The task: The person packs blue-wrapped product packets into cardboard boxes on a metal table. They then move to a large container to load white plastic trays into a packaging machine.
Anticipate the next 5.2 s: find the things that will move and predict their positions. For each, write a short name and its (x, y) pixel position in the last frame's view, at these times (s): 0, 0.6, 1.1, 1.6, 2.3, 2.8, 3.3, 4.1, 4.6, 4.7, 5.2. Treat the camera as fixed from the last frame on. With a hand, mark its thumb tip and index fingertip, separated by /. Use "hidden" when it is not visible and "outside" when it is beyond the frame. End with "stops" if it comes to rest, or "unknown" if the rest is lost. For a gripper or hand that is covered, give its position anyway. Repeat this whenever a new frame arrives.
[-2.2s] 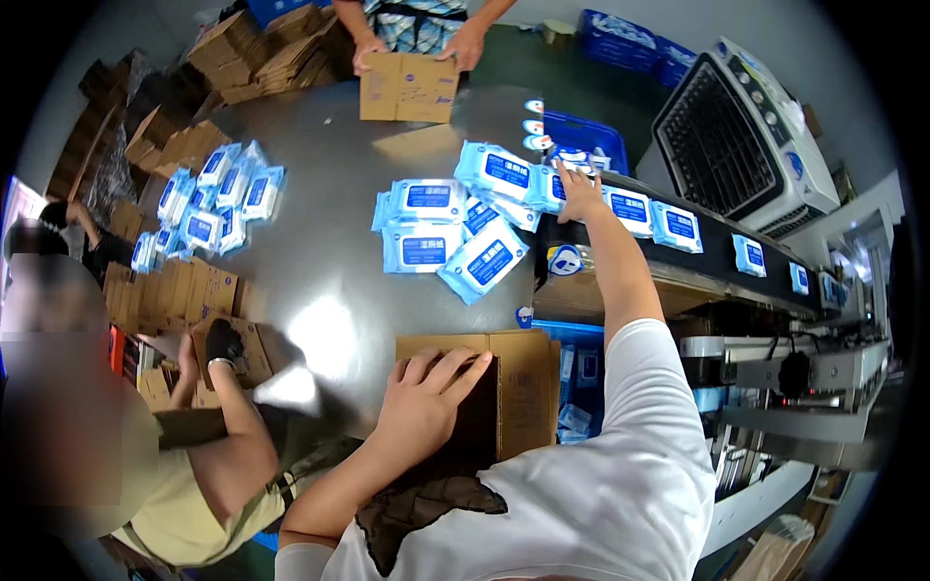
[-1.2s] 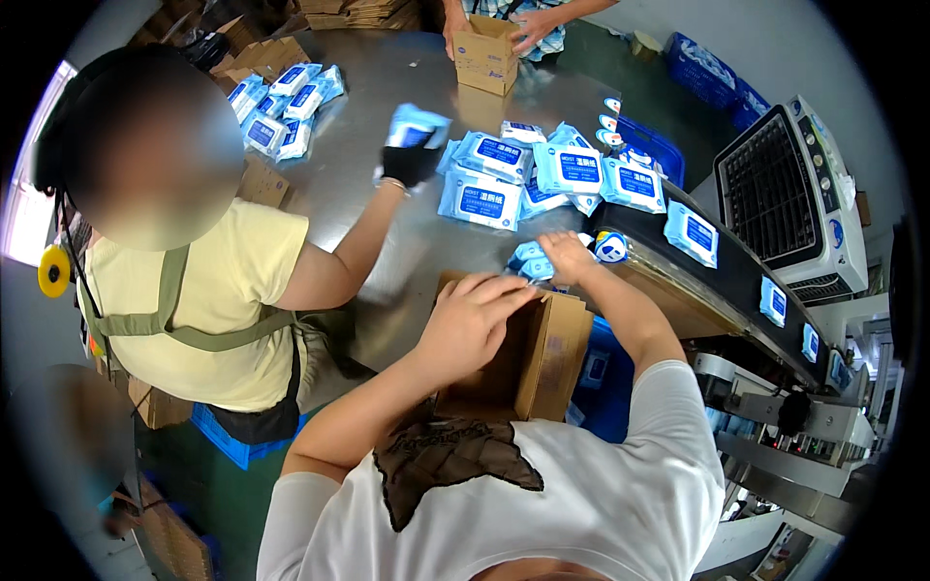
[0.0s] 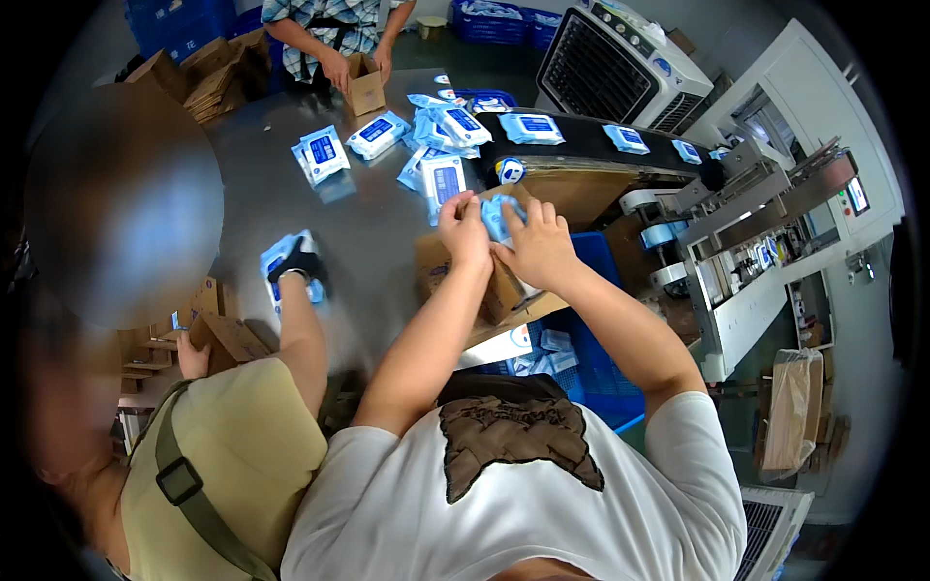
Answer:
small cardboard box: (504, 276) (500, 229) (367, 328) (297, 323) hidden hidden hidden (211, 302) stops
pair of blue wipe packets: (498, 218) (398, 301) (359, 335) (283, 327) hidden hidden hidden (194, 306) stops
small cardboard box: hidden (486, 270) (486, 270) (486, 270) (507, 264) (515, 242) (546, 254) (526, 272) (523, 281) (519, 261) (358, 317)
left hand: (475, 198)/(471, 192) (462, 251)/(463, 252) (335, 369)/(356, 352) (294, 346)/(309, 355) (450, 275)/(421, 250) (426, 217)/(396, 207) (528, 298)/(497, 231) (503, 289)/(493, 271) (491, 260)/(490, 231) (453, 239)/(452, 214) (309, 300)/(311, 276)
right hand: (498, 251)/(508, 203) (546, 235)/(528, 222) (373, 325)/(371, 310) (453, 263)/(442, 252) (544, 233)/(550, 220) (585, 231)/(572, 231) (541, 199)/(552, 186) (535, 253)/(524, 219) (569, 315)/(538, 263) (578, 271)/(548, 219) (406, 310)/(380, 330)

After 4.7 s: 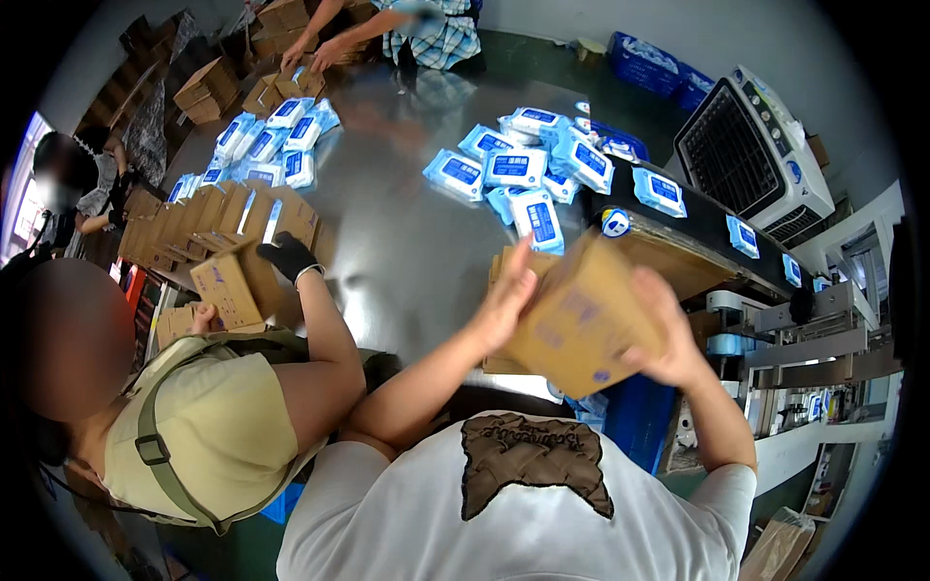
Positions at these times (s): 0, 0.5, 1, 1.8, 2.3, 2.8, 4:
small cardboard box: (581, 317) (418, 299) (445, 336) (444, 338) (446, 335) (445, 336) (446, 313)
pair of blue wipe packets: hidden hidden hidden (573, 168) (553, 173) (482, 198) (427, 307)
left hand: (528, 268)/(539, 243) (379, 264)/(391, 243) (420, 299)/(422, 290) (415, 303)/(420, 290) (421, 300)/(419, 292) (424, 298)/(421, 293) (430, 263)/(423, 262)
right hand: (632, 351)/(627, 287) (464, 313)/(432, 320) (550, 221)/(563, 210) (579, 201)/(575, 166) (542, 179)/(556, 166) (494, 227)/(482, 194) (440, 336)/(455, 296)

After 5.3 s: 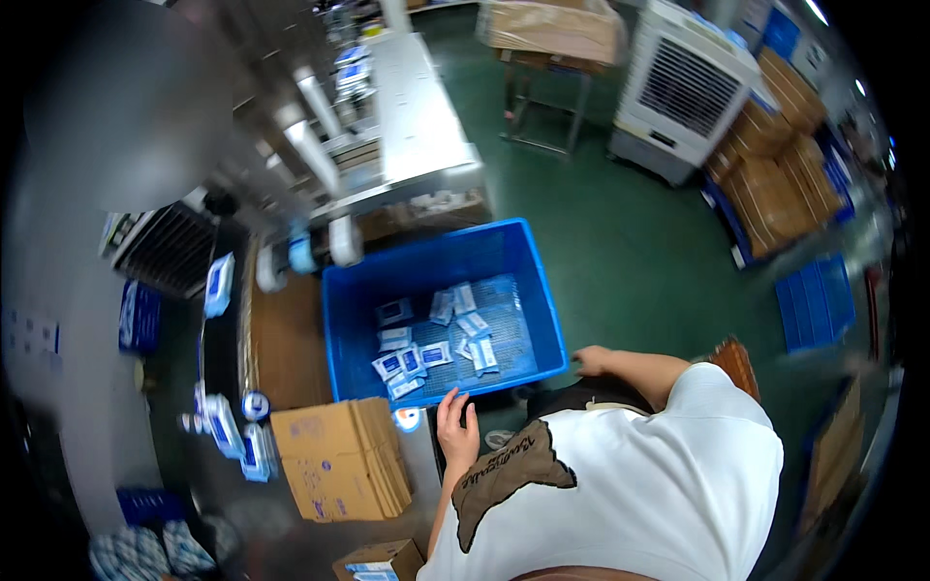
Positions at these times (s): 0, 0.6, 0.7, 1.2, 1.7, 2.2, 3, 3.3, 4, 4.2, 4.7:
short stack of white plastic trays: hidden hidden hidden hidden (589, 10) (549, 57) (548, 60) (549, 56) (549, 38) outside (487, 17)
short stack of white plastic trays: hidden hidden hidden hidden (591, 15) (552, 66) (556, 68) (554, 65) (550, 44) outside (493, 14)
left hand: (471, 406)/(467, 397) (624, 253)/(622, 243) (631, 242)/(630, 233) (562, 137)/(561, 130) (536, 17)/(539, 12) (519, 38)/(524, 39) (548, 62)/(557, 56) (546, 64)/(553, 53) (544, 40)/(551, 22) outside (483, 8)/(471, 15)
right hand: (576, 374)/(573, 360) (696, 334)/(693, 336) (688, 296)/(686, 298) (641, 105)/(639, 105) (586, 6)/(583, 4) (551, 53)/(547, 52) (559, 62)/(549, 51) (559, 59)/(550, 47) (556, 46)/(548, 37) outside (509, 21)/outside

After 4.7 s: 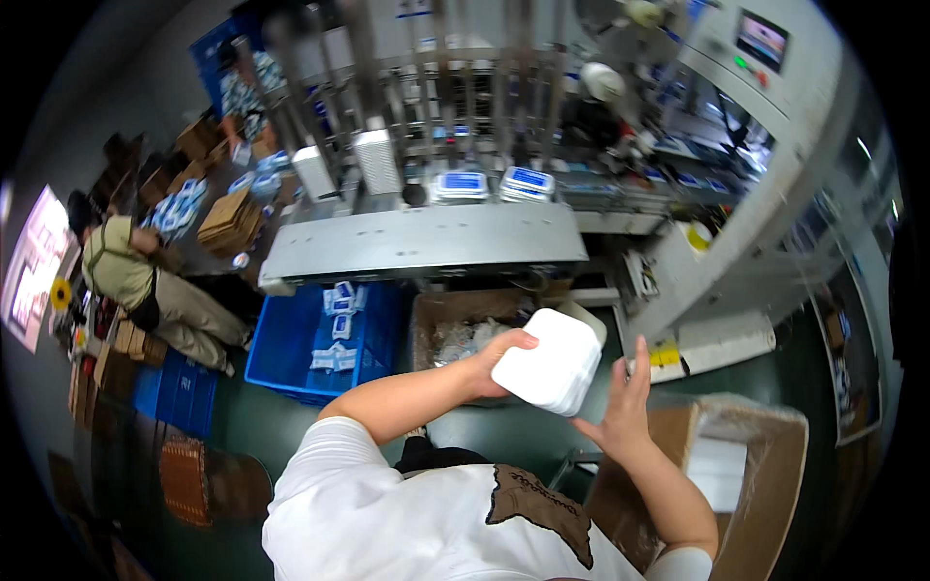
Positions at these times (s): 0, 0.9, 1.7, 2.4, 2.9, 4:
short stack of white plastic trays: (543, 363) (322, 231) (347, 227) (236, 61) (277, 37) (304, 149)
short stack of white plastic trays: (573, 383) (347, 256) (348, 260) (369, 17) (365, 17) (375, 134)
left hand: (536, 344)/(572, 340) (323, 206)/(341, 224) (343, 244)/(349, 219) (247, 78)/(231, 61) (275, 44)/(279, 30) (332, 256)/(333, 249)
right hand: (571, 424)/(615, 365) (357, 259)/(322, 219) (353, 262)/(341, 235) (360, 42)/(367, 9) (364, 17)/(352, 7) (633, 346)/(647, 339)

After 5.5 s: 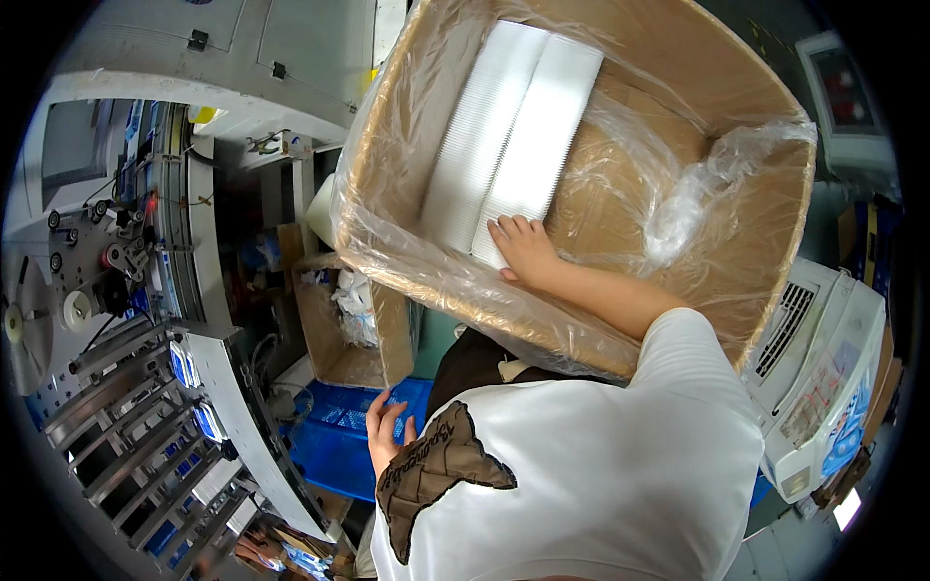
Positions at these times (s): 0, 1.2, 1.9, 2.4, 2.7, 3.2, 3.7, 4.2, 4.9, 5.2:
short stack of white plastic trays: (503, 241) (519, 250) (533, 252) (571, 260) (499, 193) (281, 477) (270, 495) (274, 494) (183, 578) (230, 539)
left hand: (410, 419)/(404, 405) (419, 422)/(414, 409) (427, 421)/(423, 409) (432, 422)/(427, 411) (414, 408)/(400, 392) (314, 476)/(260, 495) (277, 505)/(265, 483) (292, 507)/(285, 499) (299, 509)/(294, 511) (301, 508)/(294, 511)
right hand: (506, 274)/(494, 224) (543, 280)/(532, 230) (552, 277)/(534, 223) (588, 290)/(574, 223) (530, 280)/(495, 106) (321, 469)/(259, 456) (288, 502)/(251, 493) (282, 488)/(260, 497) (177, 555)/outside (240, 530)/(227, 545)

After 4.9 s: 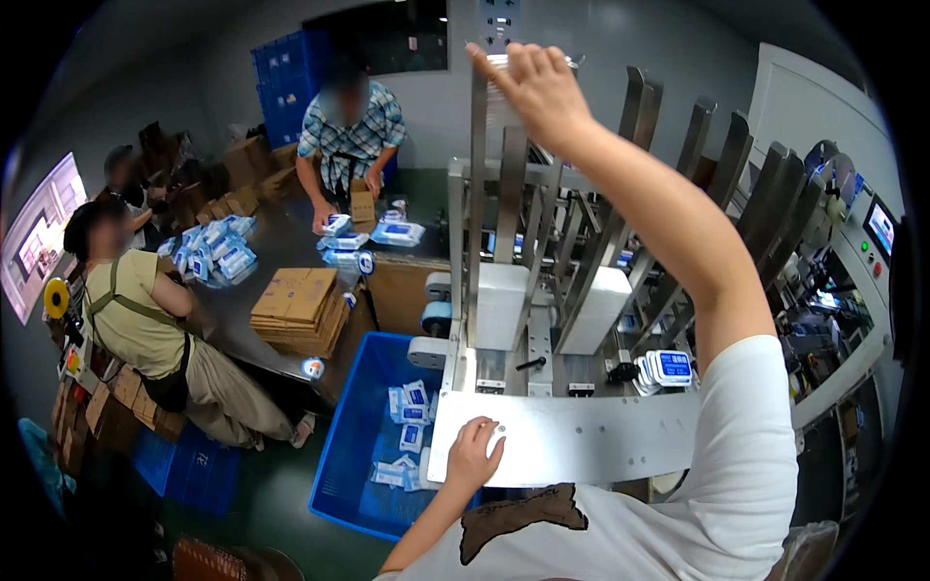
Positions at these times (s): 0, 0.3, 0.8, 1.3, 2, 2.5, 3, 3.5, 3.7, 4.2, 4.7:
short stack of white plastic trays: (520, 68) (504, 268) (504, 268) hidden hidden hidden hidden hidden hidden hidden hidden
left hand: (502, 439)/(497, 426) (502, 442)/(497, 427) (471, 434)/(464, 412) (711, 528)/(724, 521) outside outside outside outside/(693, 579) outside/(693, 578) outside outside/(789, 561)
right hand: (536, 108)/(466, 66) (495, 294)/(472, 233) (640, 415)/(634, 403) outside outside outside outside outside outside outside unknown

